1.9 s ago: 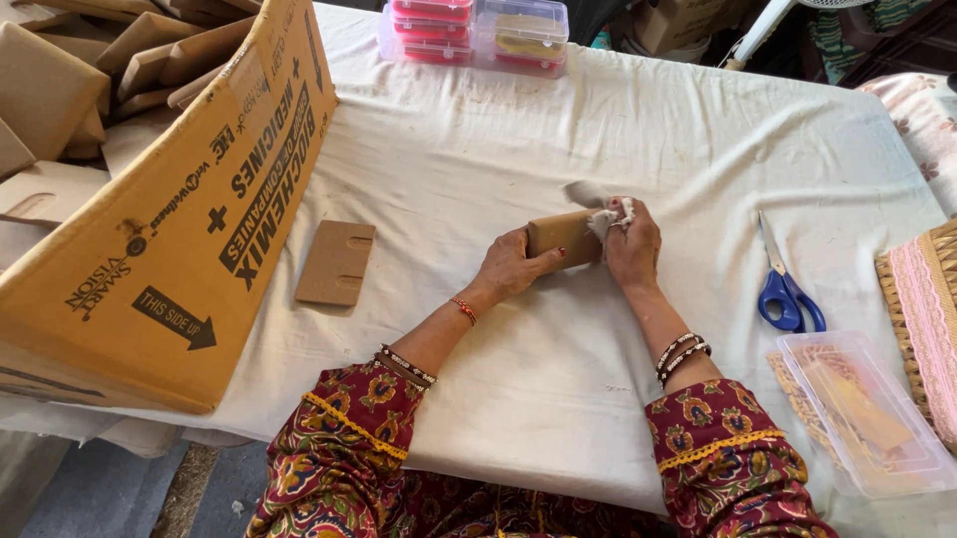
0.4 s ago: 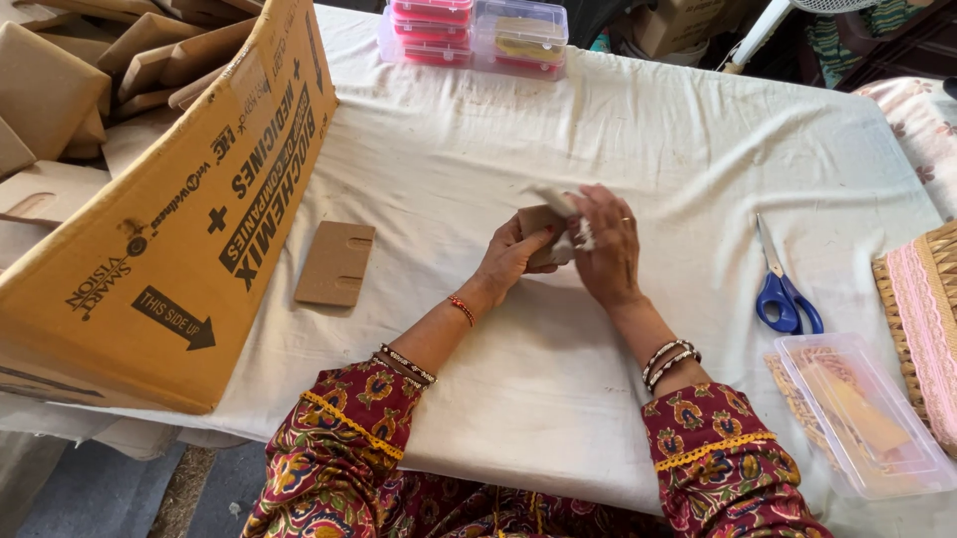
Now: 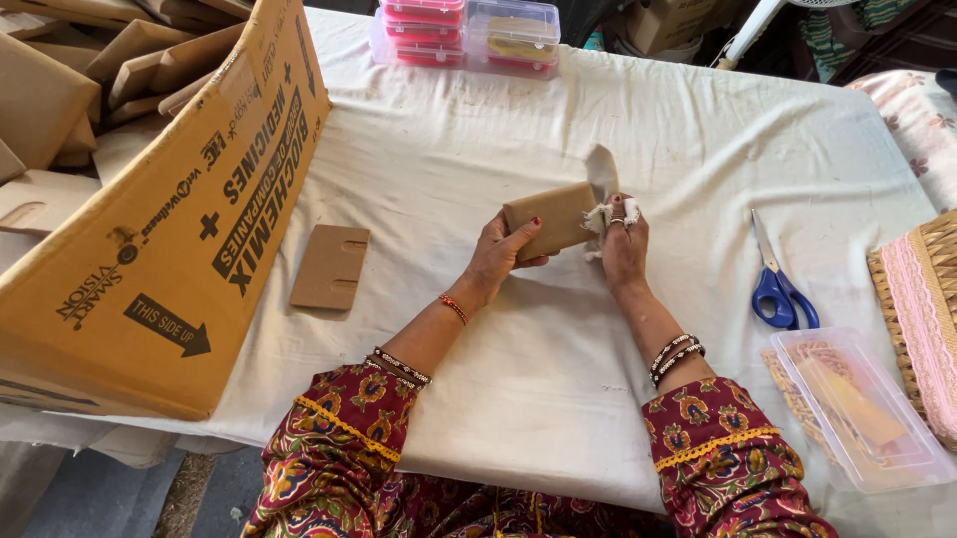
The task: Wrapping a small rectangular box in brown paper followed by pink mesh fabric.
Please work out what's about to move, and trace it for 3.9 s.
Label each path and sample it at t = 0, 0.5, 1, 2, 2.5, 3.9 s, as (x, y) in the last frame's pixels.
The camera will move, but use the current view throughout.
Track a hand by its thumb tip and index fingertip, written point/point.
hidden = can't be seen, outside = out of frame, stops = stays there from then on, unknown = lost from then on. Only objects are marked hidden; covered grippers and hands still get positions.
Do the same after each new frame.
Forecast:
plain brown rectangular box half: (550, 220) (549, 219) (561, 240) (549, 240) (544, 238) hidden
crumpled white rag: (603, 202) (593, 225) (606, 228) (572, 219) (565, 217) (546, 223)
left hand: (537, 219)/(538, 211) (530, 219)/(532, 211) (560, 256)/(563, 244) (547, 224)/(514, 167) outside (553, 246)/(528, 202)
right hand: (617, 199)/(603, 201) (594, 201)/(577, 200) (628, 197)/(608, 202) (556, 218)/(563, 196) (549, 217)/(558, 192) (544, 233)/(545, 199)

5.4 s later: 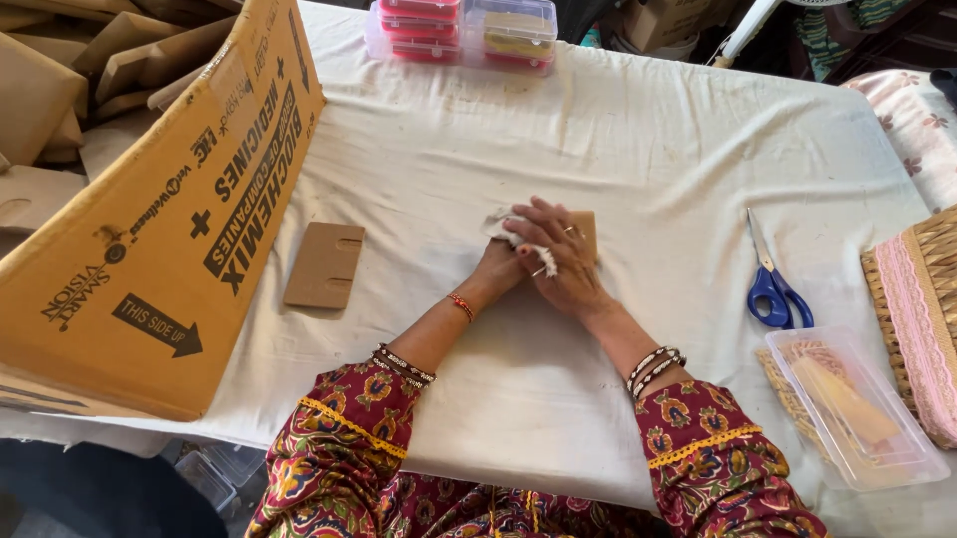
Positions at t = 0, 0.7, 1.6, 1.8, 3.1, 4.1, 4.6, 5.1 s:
plain brown rectangular box half: (568, 239) (569, 236) (548, 245) (554, 236) (545, 243) (508, 193) (528, 210) (552, 241)
crumpled white rag: (523, 241) (530, 232) (533, 223) (569, 203) (546, 227) (577, 201) (581, 230) (581, 229)
left hand: (546, 251)/(540, 234) (545, 242)/(541, 229) (550, 259)/(551, 246) (554, 253)/(552, 227) (549, 234)/(548, 225) (501, 196)/(490, 186) (520, 209)/(510, 193) (553, 239)/(556, 222)
right hand: (520, 248)/(508, 224) (549, 226)/(540, 209) (554, 239)/(544, 203) (594, 213)/(590, 192) (561, 234)/(551, 200) (598, 219)/(596, 191) (581, 219)/(583, 209) (566, 219)/(563, 201)

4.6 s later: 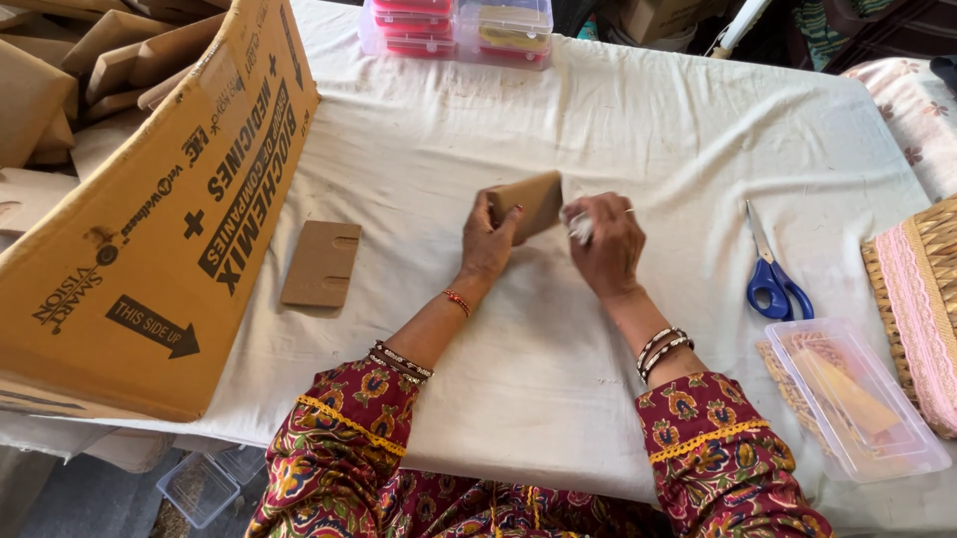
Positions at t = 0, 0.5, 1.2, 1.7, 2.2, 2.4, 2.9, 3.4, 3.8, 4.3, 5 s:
plain brown rectangular box half: (526, 206) (551, 237) (575, 229) (541, 208) (550, 209) (558, 225) (559, 243) (557, 247) (572, 236) (541, 214) (555, 230)
crumpled white rag: (580, 226) (580, 224) (612, 223) (582, 226) (567, 236) (588, 232) (581, 231) (571, 247) (626, 206) (594, 214) (595, 211)
left hand: (518, 205)/(508, 189) (552, 235)/(555, 218) (561, 244)/(549, 226) (549, 239)/(540, 206) (542, 226)/(521, 179) (555, 234)/(537, 223) (565, 260)/(565, 234) (553, 262)/(554, 245) (562, 256)/(564, 231) (530, 205)/(534, 207) (523, 204)/(543, 220)
right hand: (580, 214)/(582, 204) (565, 215)/(562, 196) (638, 186)/(613, 188) (610, 188)/(582, 185) (559, 218)/(558, 196) (569, 211)/(575, 194) (564, 210)/(567, 208) (569, 216)/(578, 202) (613, 188)/(609, 193) (585, 195)/(580, 189) (584, 211)/(587, 184)

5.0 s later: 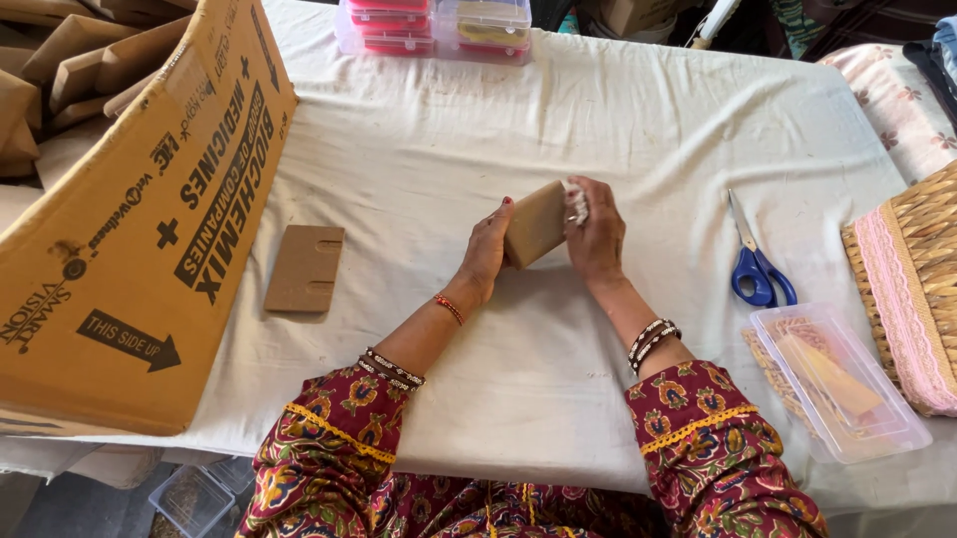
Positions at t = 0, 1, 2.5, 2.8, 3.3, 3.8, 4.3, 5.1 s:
plain brown rectangular box half: (535, 224) (510, 212) (432, 198) (432, 198) (432, 198) (432, 198) (432, 198) (394, 197)
brown box half with two slots: (304, 269) (304, 269) (304, 269) (324, 281) (489, 213) stops
crumpled white rag: (577, 203) (597, 201) (584, 206) (584, 206) (586, 206) (586, 207) (586, 204) (557, 219)
left hand: (505, 199)/(526, 214) (486, 189)/(500, 187) (378, 233)/(351, 185) (348, 257)/(335, 206) (480, 184)/(455, 199) (470, 242)/(445, 182) (458, 248)/(452, 197) (399, 239)/(388, 188)
right hand: (567, 204)/(569, 177) (589, 187)/(593, 179) (574, 197)/(575, 189) (574, 197)/(575, 190) (575, 196)/(577, 190) (576, 198)/(577, 191) (576, 198)/(577, 189) (553, 222)/(549, 200)

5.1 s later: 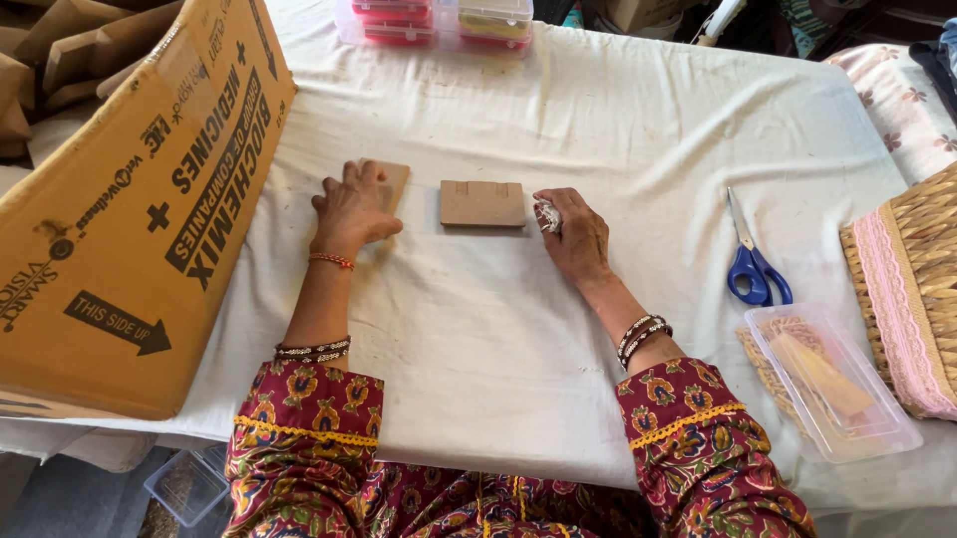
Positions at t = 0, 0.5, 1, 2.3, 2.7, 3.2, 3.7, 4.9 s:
brown box half with two slots: (481, 203) (489, 210) (508, 245) (495, 225) (518, 218) (500, 203) (506, 250) (493, 232)
crumpled white rag: (547, 215) (543, 220) (520, 228) (530, 205) (591, 182) (564, 210) (499, 221) (607, 217)
left hand: (389, 231)/(380, 180) (486, 245)/(460, 184) (527, 277)/(504, 202) (515, 260)/(484, 180) (510, 252)/(495, 175) (486, 219)/(467, 159) (516, 266)/(507, 171) (493, 261)/(487, 182)
right hand: (544, 217)/(539, 196) (538, 226)/(536, 199) (527, 244)/(511, 205) (508, 239)/(495, 209) (592, 194)/(589, 174) (572, 227)/(573, 204) (531, 214)/(541, 181) (509, 262)/(506, 213)

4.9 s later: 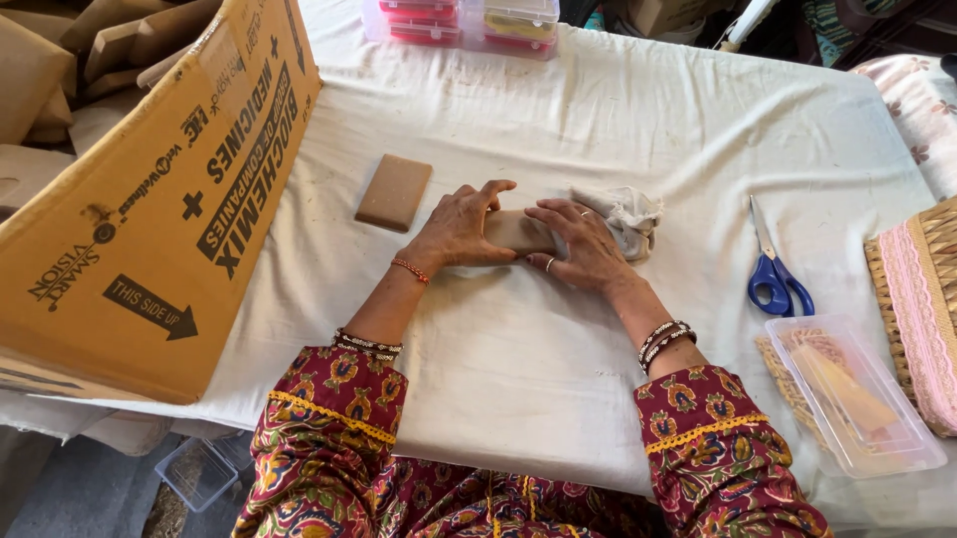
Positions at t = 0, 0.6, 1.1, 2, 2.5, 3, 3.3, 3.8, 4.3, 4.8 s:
plain brown rectangular box half: (395, 191) (408, 179) (483, 165) (518, 192) (515, 197) (539, 206) (545, 206) stops
brown box half with two slots: (517, 232) (518, 218) (543, 171) (528, 191) (521, 193) (541, 190) (545, 191) stops
crumpled white rag: (628, 218) (628, 218) (628, 218) (628, 218) (628, 218) (628, 218) (628, 218) (628, 218) (657, 222) (621, 212)
left hand: (514, 260)/(511, 182) (422, 195)/(393, 147) (483, 166)/(457, 134) (523, 199)/(497, 141) (517, 191)/(491, 142) (515, 194)/(515, 171) (514, 208)/(519, 180) (511, 208)/(518, 180) (523, 213)/(522, 188) (526, 211)/(521, 190)
right hand: (530, 262)/(529, 213) (527, 246)/(544, 212) (558, 198)/(561, 187) (538, 211)/(534, 193) (516, 230)/(529, 190) (562, 213)/(569, 181) (568, 215)/(570, 185) (580, 223)/(573, 183) (591, 190)/(603, 163) (642, 215)/(641, 200)

